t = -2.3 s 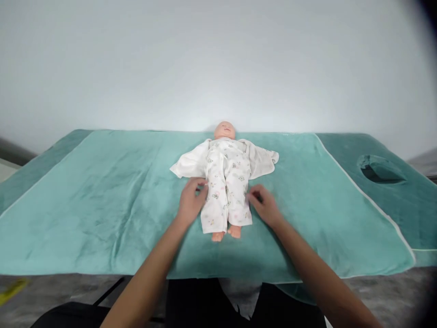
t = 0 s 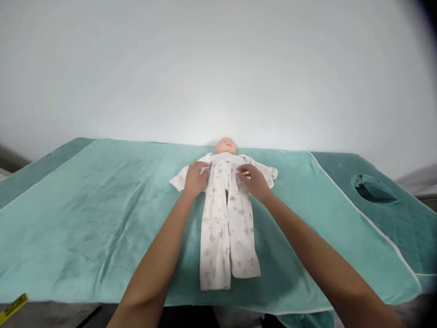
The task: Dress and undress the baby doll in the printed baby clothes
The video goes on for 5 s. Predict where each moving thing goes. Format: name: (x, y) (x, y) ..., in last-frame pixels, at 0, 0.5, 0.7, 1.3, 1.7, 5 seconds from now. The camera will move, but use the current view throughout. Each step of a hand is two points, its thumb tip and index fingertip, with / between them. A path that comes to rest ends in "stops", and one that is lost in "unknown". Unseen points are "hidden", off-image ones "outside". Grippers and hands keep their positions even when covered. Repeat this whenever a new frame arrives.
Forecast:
printed baby pants: (227, 217) (226, 209) (227, 206) (228, 208) (224, 209) (228, 210)
left hand: (210, 169)/(211, 168) (216, 161)/(212, 164) (213, 158)/(211, 160) (207, 180)/(209, 181) (210, 183)/(211, 187) (203, 188)/(204, 195)
right hand: (239, 173)/(237, 171) (236, 160)/(240, 164) (240, 157)/(243, 162) (247, 180)/(243, 181) (235, 191)/(231, 192) (256, 183)/(256, 189)

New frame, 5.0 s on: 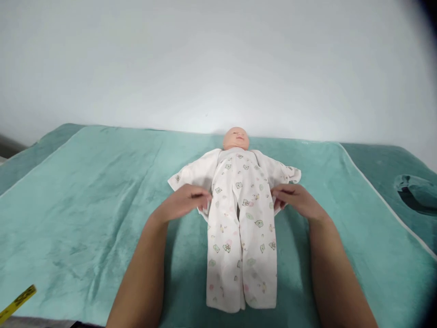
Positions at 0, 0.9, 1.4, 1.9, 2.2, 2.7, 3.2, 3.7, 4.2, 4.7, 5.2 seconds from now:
printed baby shirt: (237, 176) (236, 176) (237, 178) (237, 179) (239, 182) (238, 187) stops
left hand: (207, 194)/(208, 201) (193, 180)/(186, 179) (188, 179)/(184, 173) unknown
right hand: (275, 188)/(274, 193) (277, 181)/(283, 187) (278, 178)/(271, 180) (270, 176)/(269, 183) (269, 182)/(264, 190) (267, 175)/(265, 182) (243, 151)/(244, 156) (241, 149)/(239, 152) (241, 150)/(237, 152) (234, 155)/(231, 160) (238, 154)/(237, 153)

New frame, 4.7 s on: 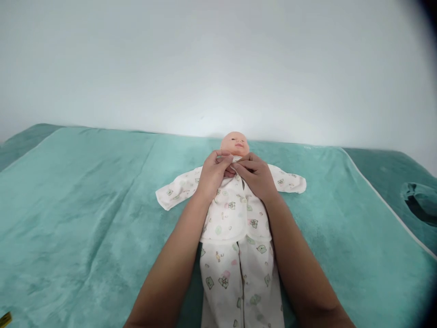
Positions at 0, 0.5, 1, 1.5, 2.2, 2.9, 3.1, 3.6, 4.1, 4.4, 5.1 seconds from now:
left hand: (235, 156)/(231, 155) (234, 159)/(230, 154) (234, 160)/(230, 154) (235, 169)/(237, 168) (241, 180)/(237, 183) (243, 180)/(238, 185) (243, 178)/(239, 185) stops
right hand: (235, 165)/(232, 171) (240, 164)/(238, 162) (240, 165)/(238, 161) (243, 175)/(245, 176) (249, 177)/(251, 182) (249, 177)/(248, 182) (250, 177)/(250, 182) (249, 178)/(248, 183) (249, 178)/(246, 184) (248, 181)/(245, 181) (245, 178)/(246, 178)

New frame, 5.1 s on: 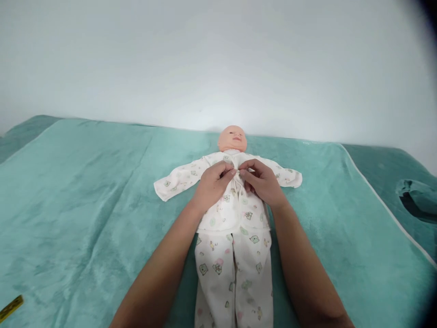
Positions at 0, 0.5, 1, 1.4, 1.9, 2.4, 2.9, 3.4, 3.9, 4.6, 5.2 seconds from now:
left hand: (235, 170)/(233, 179) (232, 185)/(233, 187) (241, 196)/(238, 204) (243, 187)/(240, 199) (243, 188)/(237, 196) (245, 187)/(239, 197) (239, 182)/(234, 195) (236, 187)/(240, 185) (230, 189)/(233, 194) unknown
right hand: (240, 171)/(241, 171) (234, 195)/(251, 198) (246, 196)/(249, 202) (246, 188)/(250, 194) (246, 194)/(248, 191) (241, 196)/(246, 188) (241, 192)/(246, 185) (240, 194)/(246, 186) (244, 183)/(246, 183) (263, 162)/(260, 160) (289, 176)/(292, 172)

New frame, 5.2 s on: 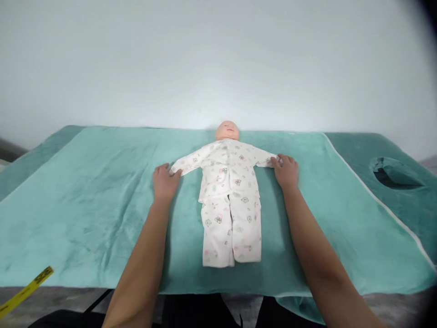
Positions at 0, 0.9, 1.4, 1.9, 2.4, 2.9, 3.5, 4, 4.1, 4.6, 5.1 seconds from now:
left hand: (181, 172)/(173, 166) (155, 164)/(154, 167) (156, 173)/(154, 167) unknown
right hand: (275, 159)/(278, 157) (287, 155)/(288, 157) (287, 152)/(288, 153) (245, 195)/(245, 186) (244, 239)/(241, 234) (257, 279)/(246, 282) (258, 208)/(253, 199) (259, 201)/(258, 203) (258, 201)/(258, 203) (266, 193)/(267, 207) (294, 185)/(288, 193)

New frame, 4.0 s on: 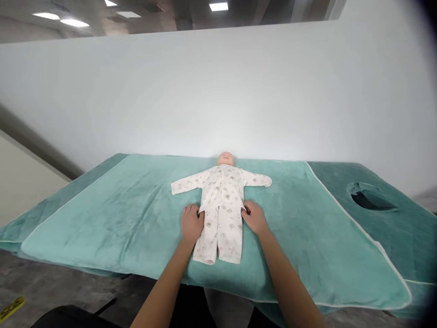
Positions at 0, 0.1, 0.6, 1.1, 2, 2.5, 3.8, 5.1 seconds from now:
printed baby pants: (220, 229) (220, 229) (220, 229) (221, 229) (221, 229) (222, 229) (217, 216) (217, 216)
left hand: (200, 211)/(200, 214) (199, 211)/(199, 214) (195, 212)/(198, 210) (213, 260)/(213, 243) (212, 254)/(217, 243) (211, 256)/(218, 248) (215, 170)/(222, 167) (218, 176)/(223, 174)
right hand: (243, 210)/(243, 212) (243, 210)/(243, 212) (247, 202)/(249, 215) (269, 197)/(265, 204) (267, 198)/(266, 202) (266, 198)/(265, 202) (224, 168)/(223, 171) (218, 175)/(226, 178)

